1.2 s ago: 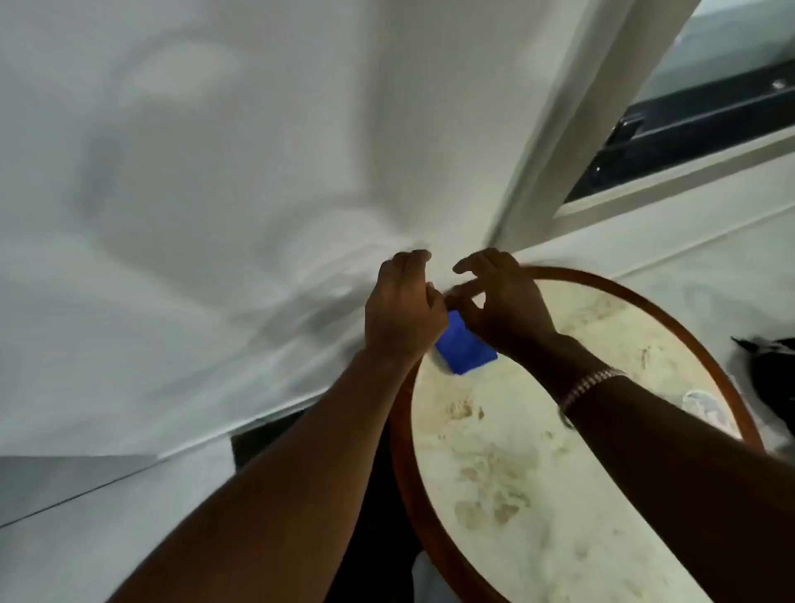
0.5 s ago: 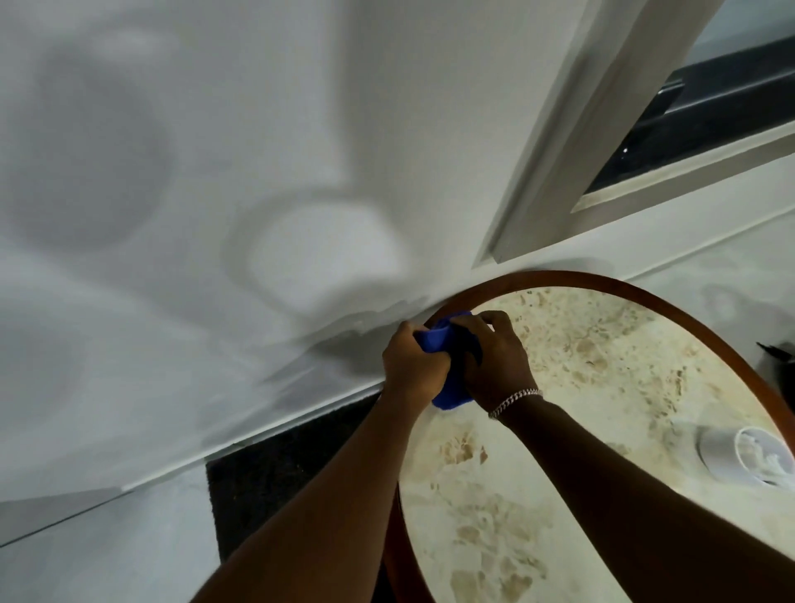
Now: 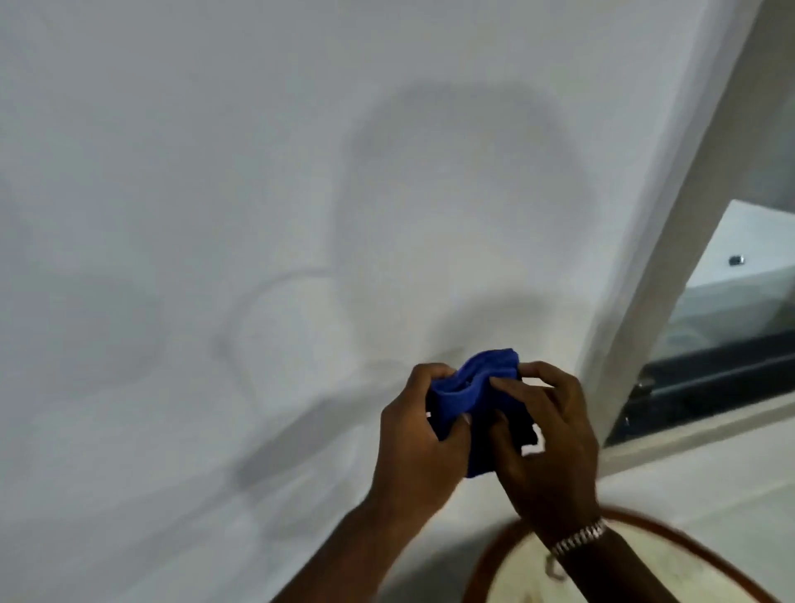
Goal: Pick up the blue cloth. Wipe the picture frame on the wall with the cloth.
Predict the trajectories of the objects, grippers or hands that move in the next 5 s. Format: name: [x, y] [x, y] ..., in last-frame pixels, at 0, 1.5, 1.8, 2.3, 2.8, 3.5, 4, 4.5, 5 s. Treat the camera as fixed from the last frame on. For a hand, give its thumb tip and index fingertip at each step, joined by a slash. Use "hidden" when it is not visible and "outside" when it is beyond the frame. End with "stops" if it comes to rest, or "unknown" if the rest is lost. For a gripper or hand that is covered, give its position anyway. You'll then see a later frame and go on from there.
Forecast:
blue cloth: [479, 407] hidden hidden hidden hidden hidden hidden outside outside

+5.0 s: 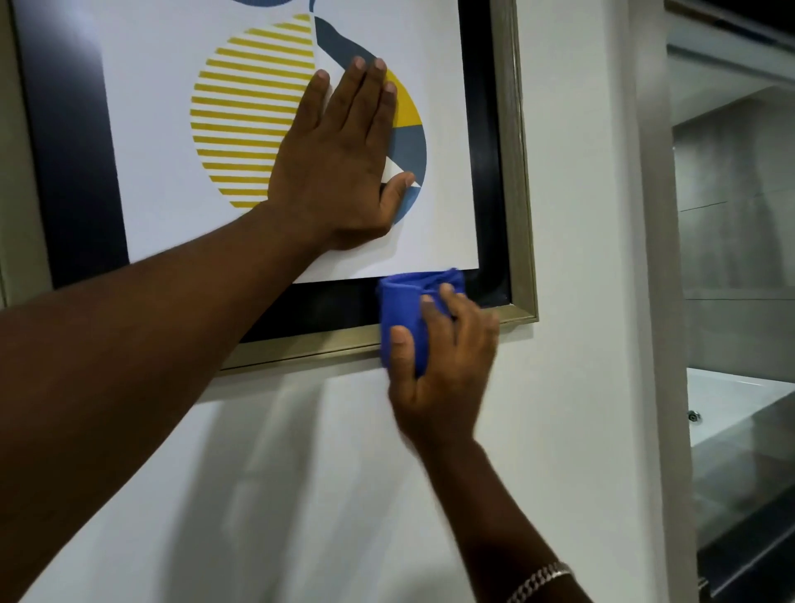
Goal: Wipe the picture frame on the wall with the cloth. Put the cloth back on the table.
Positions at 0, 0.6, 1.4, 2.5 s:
blue cloth: [422, 318] [445, 310] [482, 308] [646, 588]
left hand: [411, 169]/[388, 72] [411, 170]/[388, 72] [415, 171]/[388, 79] [636, 592]/[624, 584]
right hand: [408, 319]/[427, 303] [433, 306]/[445, 304] [473, 304]/[491, 310] [653, 599]/[654, 558]

